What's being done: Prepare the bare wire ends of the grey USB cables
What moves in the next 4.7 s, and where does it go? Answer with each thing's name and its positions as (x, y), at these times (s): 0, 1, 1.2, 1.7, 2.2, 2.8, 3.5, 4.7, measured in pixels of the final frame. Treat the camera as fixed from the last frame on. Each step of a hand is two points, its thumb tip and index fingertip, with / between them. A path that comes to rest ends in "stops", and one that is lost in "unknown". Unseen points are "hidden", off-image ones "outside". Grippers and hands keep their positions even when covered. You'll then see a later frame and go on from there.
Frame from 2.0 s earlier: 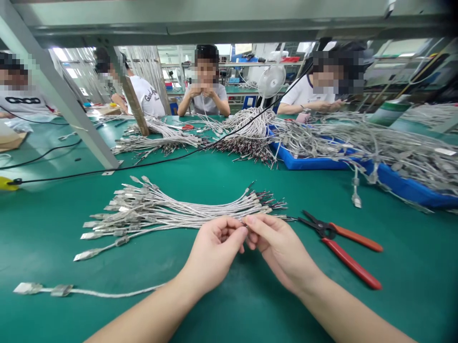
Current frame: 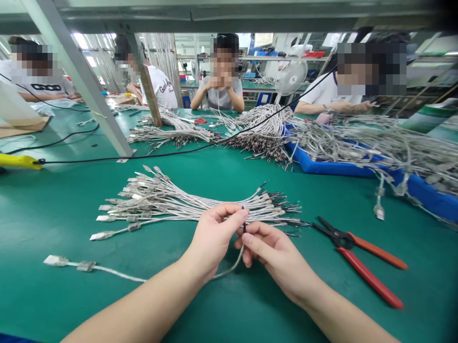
grey USB cable: (142, 280) (197, 285) (194, 286) (189, 287) (187, 291) (187, 290) (187, 294) (199, 293)
left hand: (252, 210)/(246, 217) (253, 214)/(248, 217) (255, 220)/(251, 221) (243, 226)/(247, 230) (241, 226)/(241, 230) (236, 220)/(238, 226) (215, 192)/(218, 197) (271, 239)/(268, 254)
right hand: (242, 233)/(242, 238) (255, 225)/(249, 229) (257, 226)/(256, 243) (250, 227)/(247, 237) (247, 229)/(251, 244) (248, 227)/(254, 243) (250, 225)/(253, 239) (279, 205)/(281, 218)

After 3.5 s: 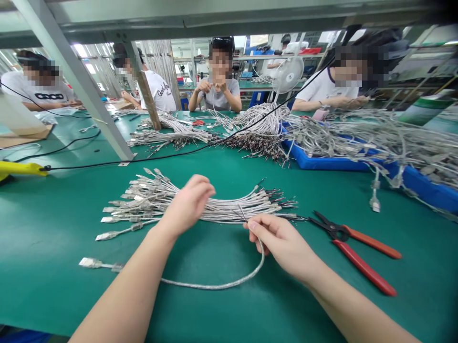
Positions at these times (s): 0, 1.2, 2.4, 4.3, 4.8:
grey USB cable: (188, 286) (198, 283) (117, 293) hidden hidden
left hand: (212, 191)/(215, 195) (265, 232)/(263, 247) (246, 225)/(245, 232) (244, 268)/(241, 263) unknown
right hand: (245, 220)/(250, 234) (271, 200)/(274, 212) (254, 220)/(252, 224) (245, 269)/(256, 277) unknown

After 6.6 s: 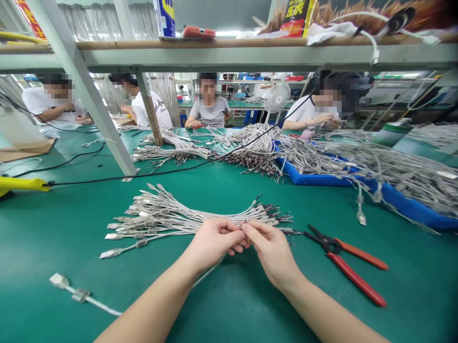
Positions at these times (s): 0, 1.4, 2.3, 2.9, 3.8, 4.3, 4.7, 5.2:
grey USB cable: (118, 313) (143, 295) (151, 294) (158, 287) (156, 289) (160, 287) stops
left hand: (249, 232)/(247, 240) (246, 220)/(240, 226) (250, 225)/(249, 229) (260, 238)/(253, 244) (254, 237)/(257, 240) (252, 228)/(249, 233) (255, 229)/(250, 239) (258, 238)/(258, 241)
right hand: (243, 225)/(241, 231) (241, 239)/(242, 244) (244, 234)/(244, 240) (256, 221)/(257, 231) (256, 220)/(256, 226) (251, 226)/(251, 230) (251, 228)/(251, 232) (255, 222)/(255, 227)

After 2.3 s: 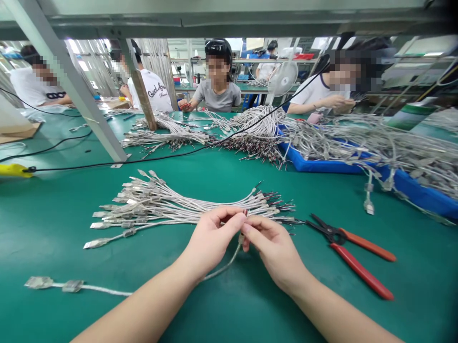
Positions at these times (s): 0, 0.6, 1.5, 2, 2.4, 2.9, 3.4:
grey USB cable: (127, 294) (137, 285) (135, 287) (138, 285) (138, 284) (141, 281) (140, 280)
left hand: (247, 214)/(247, 219) (258, 229)/(251, 235) (251, 228)/(255, 231) (249, 218)/(246, 223) (253, 219)/(247, 230) (257, 229)/(256, 232) (253, 223)/(251, 232)
right hand: (240, 224)/(241, 231) (255, 210)/(255, 221) (255, 209)/(255, 216) (249, 216)/(248, 220) (249, 218)/(249, 222) (253, 211)/(253, 216) (254, 211)/(253, 217)

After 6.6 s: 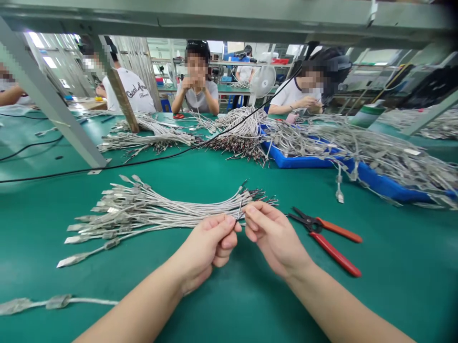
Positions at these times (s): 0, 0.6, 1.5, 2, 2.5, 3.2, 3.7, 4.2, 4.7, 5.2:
grey USB cable: (113, 303) (109, 306) (107, 305) (119, 297) (119, 297) (109, 315) (112, 314) (113, 313) (118, 313) (117, 312)
left hand: (235, 215)/(237, 229) (234, 218)/(237, 236) (237, 214)/(238, 234) (228, 205)/(234, 215) (241, 220)/(242, 226) (243, 226)/(249, 230) (239, 219)/(241, 223) (243, 220)/(242, 227) (244, 223)/(246, 228) (245, 228)/(246, 232)
right hand: (247, 206)/(248, 215) (239, 223)/(239, 223) (250, 211)/(252, 220) (273, 189)/(274, 193) (239, 217)/(234, 219) (239, 216)/(238, 226) (239, 217)/(238, 221) (239, 217)/(238, 221) (242, 215)/(243, 219) (241, 211)/(241, 219)

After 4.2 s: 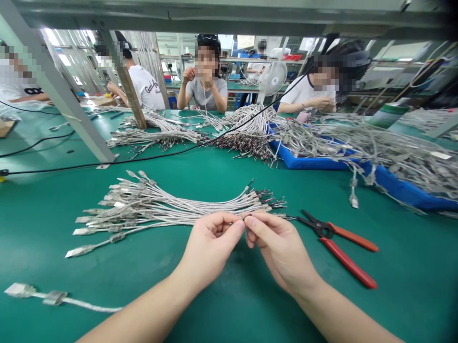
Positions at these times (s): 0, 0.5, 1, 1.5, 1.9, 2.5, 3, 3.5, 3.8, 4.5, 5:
grey USB cable: (116, 310) (120, 310) (120, 308) (121, 306) (123, 307) (127, 289) (119, 297) (115, 299) (109, 298) (104, 297) (99, 303)
left hand: (250, 222)/(248, 229) (251, 224)/(252, 230) (251, 230)/(253, 233) (251, 229)/(244, 228) (244, 221)/(239, 223) (250, 224)/(248, 231) (243, 215)/(241, 236) (247, 220)/(236, 232) (242, 217)/(230, 230) (241, 218)/(227, 229) (225, 203)/(231, 210)
right hand: (245, 218)/(244, 222) (249, 216)/(250, 220) (248, 212)/(248, 220) (246, 215)/(248, 222) (245, 222)/(245, 223) (252, 220)/(248, 218) (249, 226)/(251, 229) (248, 226)/(248, 230) (251, 224)/(250, 227) (258, 214)/(258, 221) (254, 208)/(252, 205)

